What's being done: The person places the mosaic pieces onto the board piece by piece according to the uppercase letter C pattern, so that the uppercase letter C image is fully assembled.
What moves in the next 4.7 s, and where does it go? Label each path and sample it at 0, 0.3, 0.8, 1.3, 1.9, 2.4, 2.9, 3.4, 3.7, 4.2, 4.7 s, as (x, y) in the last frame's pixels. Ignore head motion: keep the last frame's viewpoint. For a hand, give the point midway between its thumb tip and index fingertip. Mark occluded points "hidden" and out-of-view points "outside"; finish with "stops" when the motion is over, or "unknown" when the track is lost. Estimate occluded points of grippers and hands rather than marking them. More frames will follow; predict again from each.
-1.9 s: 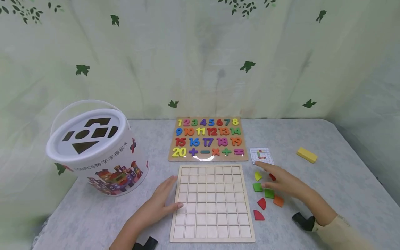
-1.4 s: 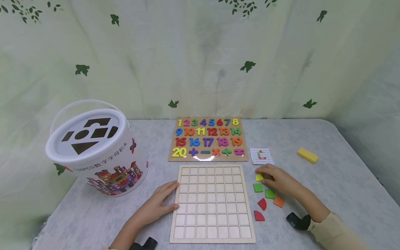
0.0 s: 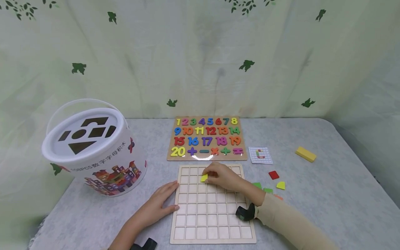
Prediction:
red square tile: (274, 175) (274, 175) (274, 175) (274, 175) (274, 175) (271, 176) (257, 170) (219, 169) (213, 177) stops
right hand: (197, 178) (194, 179) (195, 180) (208, 170) (259, 173) (264, 177) (251, 171) (213, 171) (206, 177) (205, 178) (212, 175)

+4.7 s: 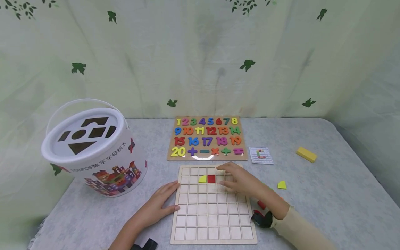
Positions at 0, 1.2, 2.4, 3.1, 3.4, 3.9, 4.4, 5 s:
yellow quarter-circle tile: (282, 185) (281, 187) (238, 168) (220, 178) stops
right hand: (213, 176) (270, 187) (229, 169) (212, 178) (212, 178) (216, 174) (244, 178) (248, 187)

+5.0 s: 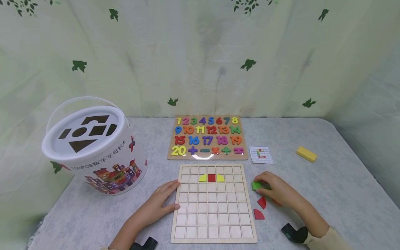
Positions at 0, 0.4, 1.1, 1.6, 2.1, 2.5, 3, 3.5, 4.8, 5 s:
green square tile: (256, 185) (239, 177) (203, 183) (203, 185) stops
green square tile: (269, 192) (269, 192) (269, 192) (269, 192) (269, 192) (269, 192) (269, 192) (269, 192) (242, 184) (224, 190)
right hand: (248, 187) (232, 178) (195, 183) (195, 186) (195, 187) (196, 188) (198, 186) (240, 184) (234, 186) (217, 191)

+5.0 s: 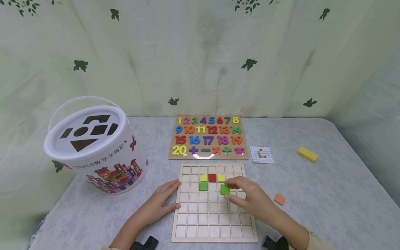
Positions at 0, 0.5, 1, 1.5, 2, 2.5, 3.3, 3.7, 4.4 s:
green square tile: (225, 190) (208, 200) (205, 198) stops
red quarter-circle tile: (259, 213) (259, 213) (259, 213) (259, 213) (259, 213) (259, 213) (257, 211) (240, 206) (215, 205)
right hand: (218, 191) (200, 201) (198, 196) (197, 197) (218, 197) (248, 211) (245, 209) (229, 207) (207, 205)

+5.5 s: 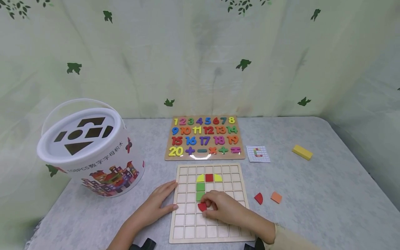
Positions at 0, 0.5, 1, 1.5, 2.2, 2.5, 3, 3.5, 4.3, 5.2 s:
orange square tile: (276, 198) (276, 198) (276, 198) (276, 198) (274, 195) (256, 192) (222, 205) (213, 206) stops
right hand: (195, 209) (195, 207) (216, 195) (257, 193) (266, 195) (249, 193) (215, 206) (206, 207) (210, 203) (250, 203)

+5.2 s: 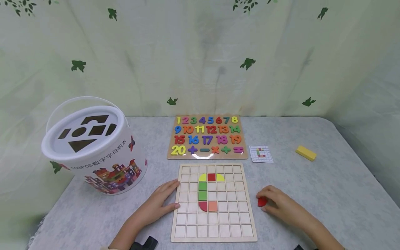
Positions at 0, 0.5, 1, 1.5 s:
red quarter-circle tile: (262, 202) (255, 199) (228, 206) (224, 206)
right hand: (252, 203) (245, 200) (218, 207) (216, 206)

